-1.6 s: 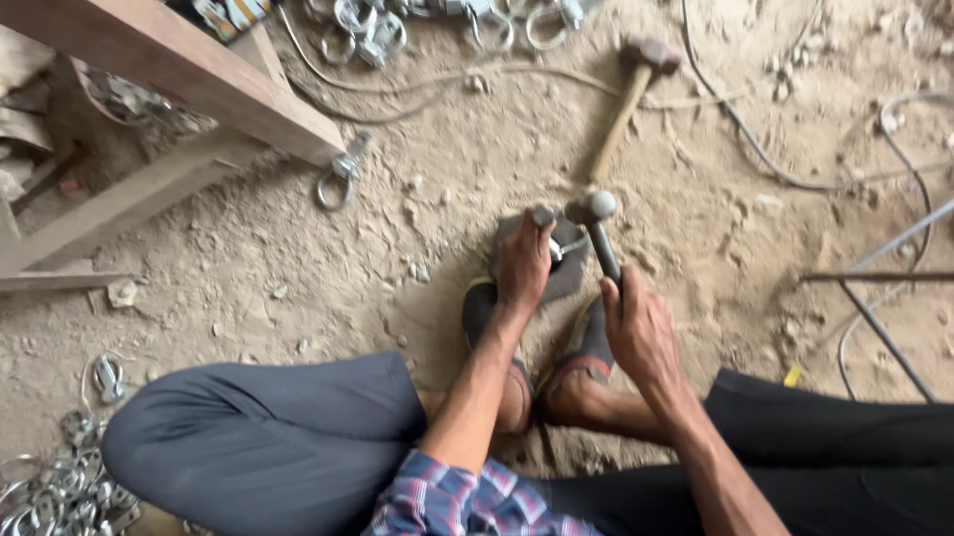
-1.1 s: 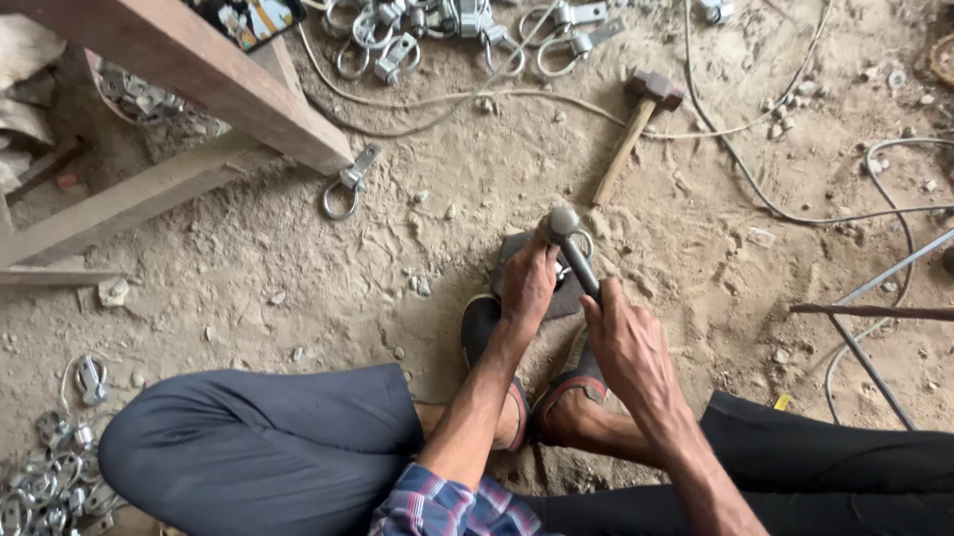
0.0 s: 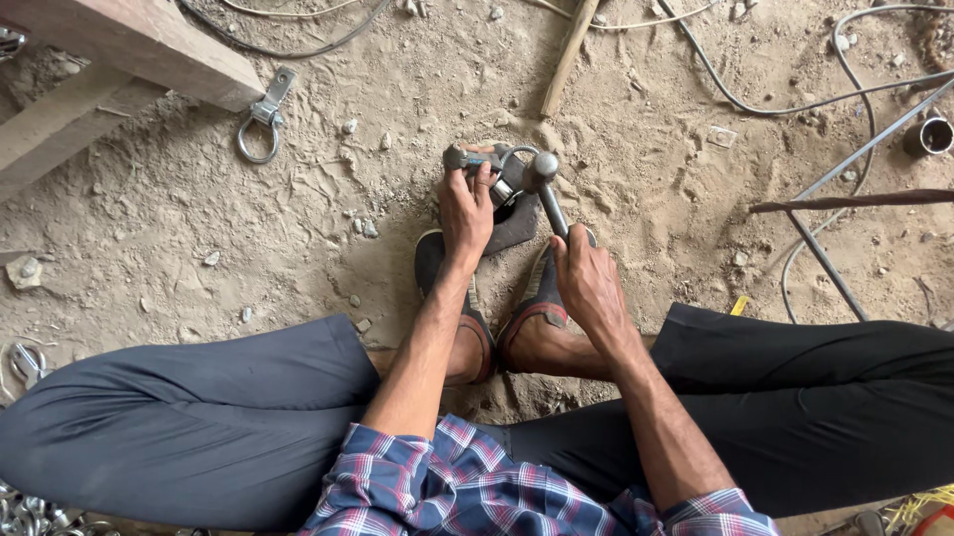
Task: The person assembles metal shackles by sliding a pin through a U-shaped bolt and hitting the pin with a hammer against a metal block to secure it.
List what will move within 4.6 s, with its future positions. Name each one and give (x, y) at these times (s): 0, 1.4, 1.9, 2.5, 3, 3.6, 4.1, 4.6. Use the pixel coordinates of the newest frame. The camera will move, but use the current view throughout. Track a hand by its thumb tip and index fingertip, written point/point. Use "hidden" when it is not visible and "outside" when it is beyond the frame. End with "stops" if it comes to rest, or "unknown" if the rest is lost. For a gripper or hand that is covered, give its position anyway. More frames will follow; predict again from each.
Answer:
steel bolt punch: (470, 159) (461, 172) (467, 172) (491, 169) (482, 167) (469, 174) (481, 170) hidden
left hand: (485, 161)/(482, 149) (475, 176)/(467, 158) (479, 175)/(476, 158) (499, 172)/(485, 154) (493, 173)/(491, 161) (483, 174)/(479, 159) (498, 171)/(491, 164) (500, 185)/(484, 167)

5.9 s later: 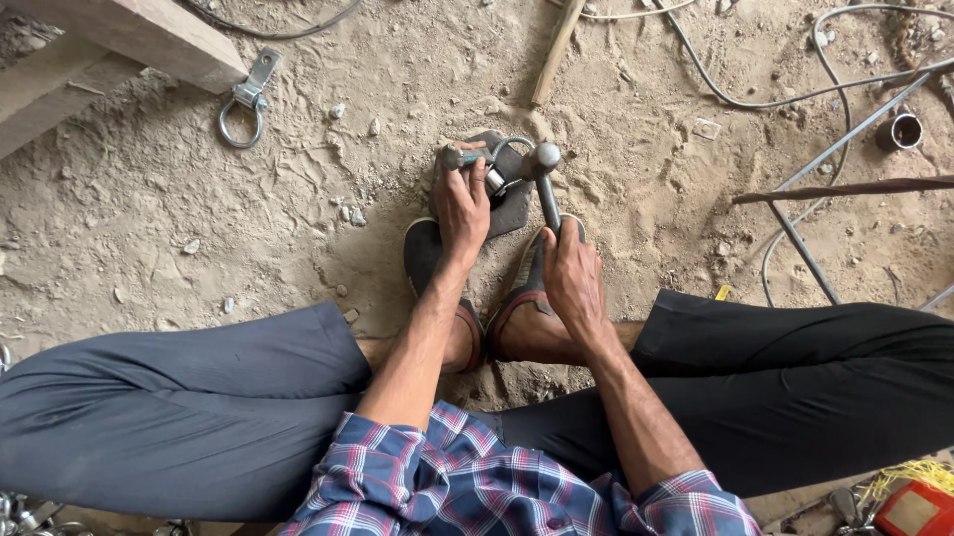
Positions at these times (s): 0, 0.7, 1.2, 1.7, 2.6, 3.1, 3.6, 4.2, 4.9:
small steel-handled hammer: (547, 197) (593, 225) (573, 188) (549, 201) (557, 187) (528, 179) (562, 185) (564, 158) (565, 146)
steel bolt punch: (465, 158) (492, 162) (466, 158) (458, 159) (475, 162) (488, 167) (451, 161) (442, 172) (473, 145)
steel shackle with flat tab: (501, 170) (511, 181) (505, 178) (500, 175) (502, 179) hidden hidden (496, 191) (503, 174)
left hand: (478, 158)/(466, 139) (496, 168)/(481, 146) (483, 164)/(475, 152) (470, 163)/(462, 144) (486, 165)/(481, 152) (487, 171)/(481, 153) (458, 162)/(453, 148) (456, 171)/(452, 159) (488, 149)/(486, 138)
right hand: (548, 235)/(558, 232) (562, 257)/(588, 230) (571, 236)/(582, 226) (549, 246)/(564, 235) (553, 235)/(565, 232) (530, 228)/(545, 226) (553, 230)/(561, 238) (538, 191)/(551, 193) (539, 168)/(548, 173)

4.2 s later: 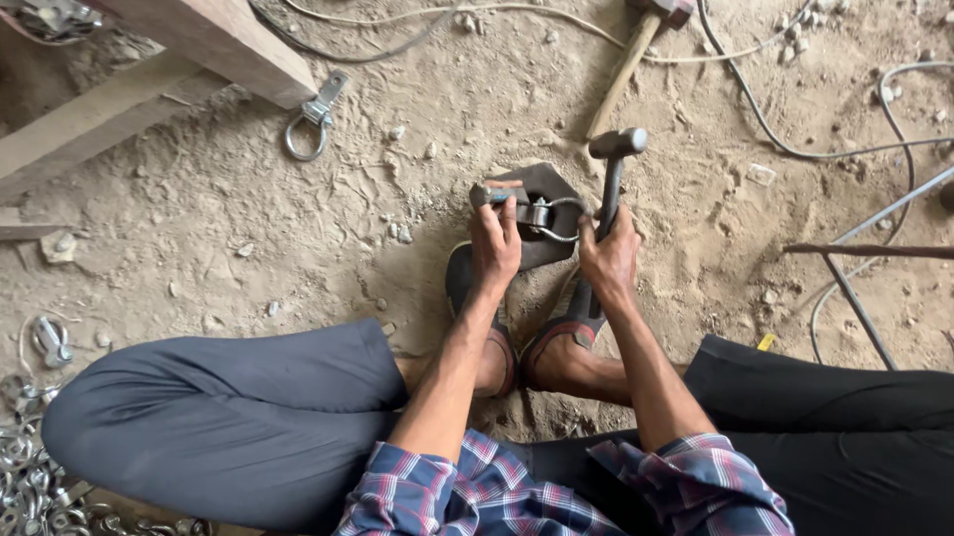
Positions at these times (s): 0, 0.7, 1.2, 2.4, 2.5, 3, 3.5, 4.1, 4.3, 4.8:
small steel-handled hammer: (611, 188) (616, 175) (614, 173) (597, 215) (619, 214) (632, 253) (616, 293) stops
steel bolt punch: (496, 195) (532, 171) (545, 173) (554, 191) (555, 186) (510, 225) (471, 214) (494, 220) stops
steel shackle with flat tab: (546, 216) (555, 200) (560, 201) (557, 214) (560, 208) (553, 218) (556, 235) (616, 233) (627, 241) (619, 249)
left hand: (511, 195)/(507, 184) (544, 177)/(542, 166) (555, 180)/(557, 170) (554, 195)/(554, 176) (550, 195)/(552, 178) (511, 245)/(494, 219) (471, 235)/(460, 208) (486, 228)/(481, 211) (482, 223)/(481, 215) (473, 224)/(471, 203)
right hand: (586, 219)/(599, 222) (589, 197)/(597, 203) (591, 194)/(600, 200) (603, 262)/(619, 260) (619, 264)/(633, 259) (622, 289)/(648, 254) (595, 216)/(606, 224) (632, 234)/(636, 232) (644, 227)/(646, 232) (628, 234)/(632, 231)

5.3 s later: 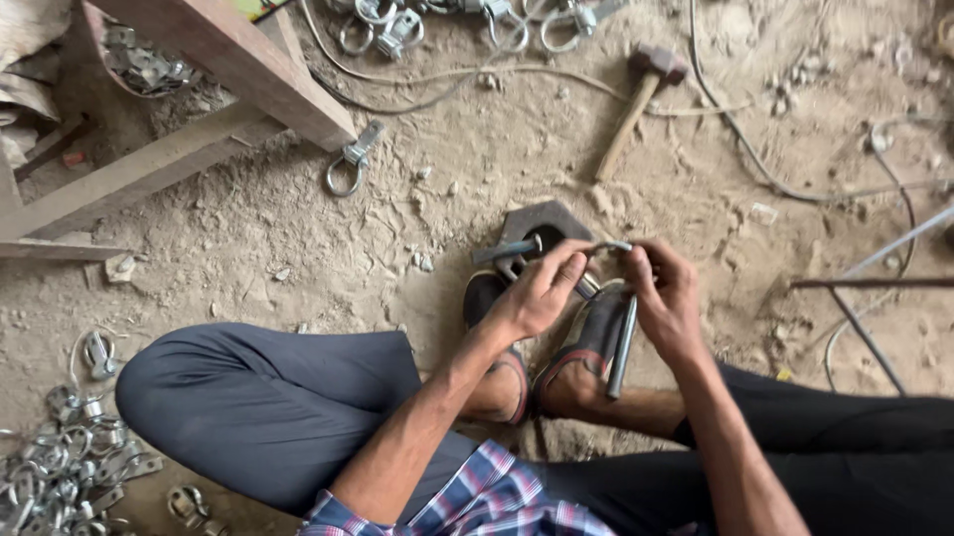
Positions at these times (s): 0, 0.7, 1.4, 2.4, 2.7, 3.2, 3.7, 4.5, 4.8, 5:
steel shackle with flat tab: (593, 268) (609, 259) (629, 268) (619, 245) (605, 237) (563, 232) (574, 247) (632, 283) (561, 251) (560, 247)
left hand: (571, 262)/(581, 254) (618, 312)/(611, 237) (626, 323)/(619, 241) (618, 300)/(598, 217) (605, 279)/(583, 209) (555, 241)/(540, 192) (549, 235)/(565, 235) (580, 266)/(608, 311) (524, 222)/(576, 218) (511, 214)/(570, 212)
right hand: (627, 251)/(616, 254) (605, 334)/(602, 260) (618, 317)/(619, 238) (638, 300)/(645, 223) (618, 303)/(622, 233) (666, 254)/(655, 216) (599, 279)/(601, 241) (670, 269)/(640, 293) (593, 303)/(591, 286) (660, 256)/(650, 243)

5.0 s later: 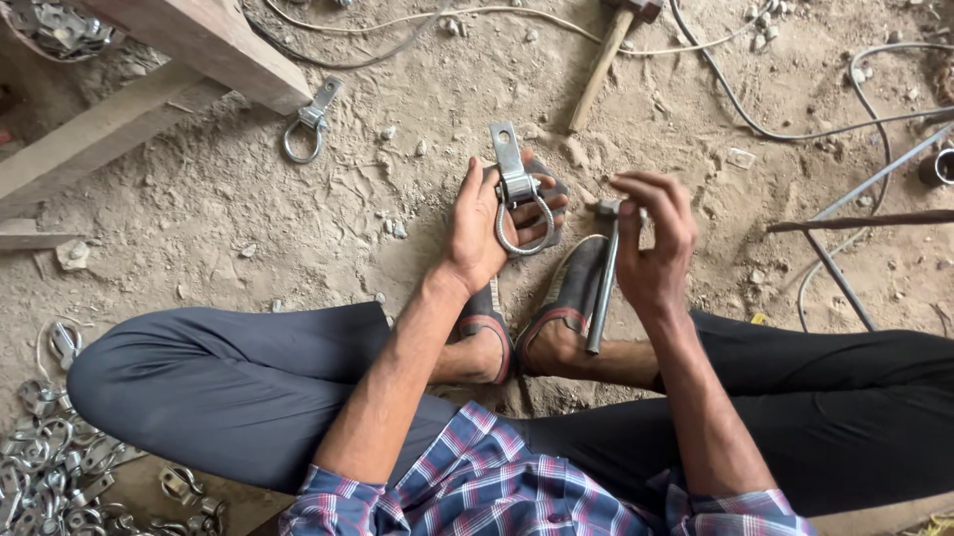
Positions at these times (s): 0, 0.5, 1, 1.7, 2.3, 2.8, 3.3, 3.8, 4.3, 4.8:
steel shackle with flat tab: (519, 191) (574, 252) (548, 190) (515, 206) (517, 205) (518, 203) (525, 203) (548, 183) (539, 186) (521, 202)
left hand: (467, 159)/(531, 154) (546, 200)/(597, 250) (453, 150)/(514, 157) (401, 168)/(491, 128) (401, 169)/(488, 123) (402, 163)/(498, 125) (439, 153)/(504, 143) (510, 160)/(513, 125) (493, 150)/(511, 132) (443, 150)/(504, 117)
right hand: (624, 195)/(613, 182) (613, 200)/(596, 202) (609, 210)/(615, 206) (547, 248)/(548, 223) (544, 248)/(542, 225) (544, 247)/(543, 225) (535, 242)/(538, 226) (572, 217)/(549, 215) (560, 224)/(548, 215) (552, 227)/(547, 197)

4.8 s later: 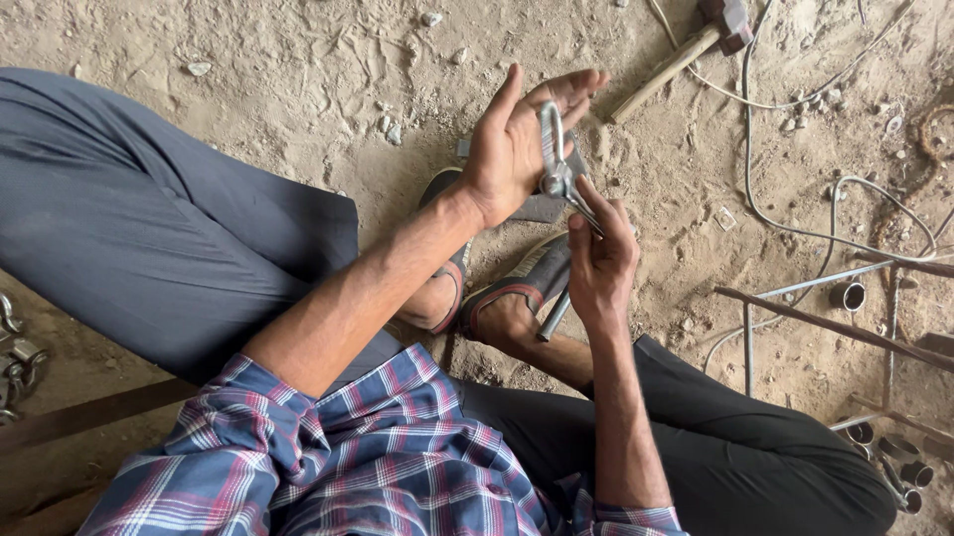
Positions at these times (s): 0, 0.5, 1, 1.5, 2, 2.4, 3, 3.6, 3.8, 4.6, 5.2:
small steel-handled hammer: (569, 293) (569, 293) (569, 293) (569, 293) (575, 261) (592, 247) (561, 173) (564, 169) (569, 169) (582, 171) (561, 176)
steel shackle with flat tab: (558, 174) (578, 171) (601, 165) (579, 186) (462, 108) (470, 110) (482, 112) (489, 110) (488, 108) (508, 101) (514, 97)
left hand: (512, 71)/(587, 74) (530, 104)/(557, 126) (580, 178)/(572, 165) (569, 210)/(584, 169) (456, 119)/(454, 98) (464, 111)/(456, 102) (475, 111)/(476, 105) (490, 114)/(487, 95) (483, 113)/(481, 90) (507, 105)/(511, 91) (513, 101)/(517, 87)
right hand: (574, 216)/(582, 182) (611, 210)/(627, 182) (652, 211)/(656, 186) (640, 209)/(639, 185) (557, 249)/(608, 236) (574, 257)/(595, 254) (545, 209)/(565, 169) (549, 208)/(570, 164) (554, 207)/(573, 167) (565, 203)/(590, 164) (547, 217)/(561, 178)

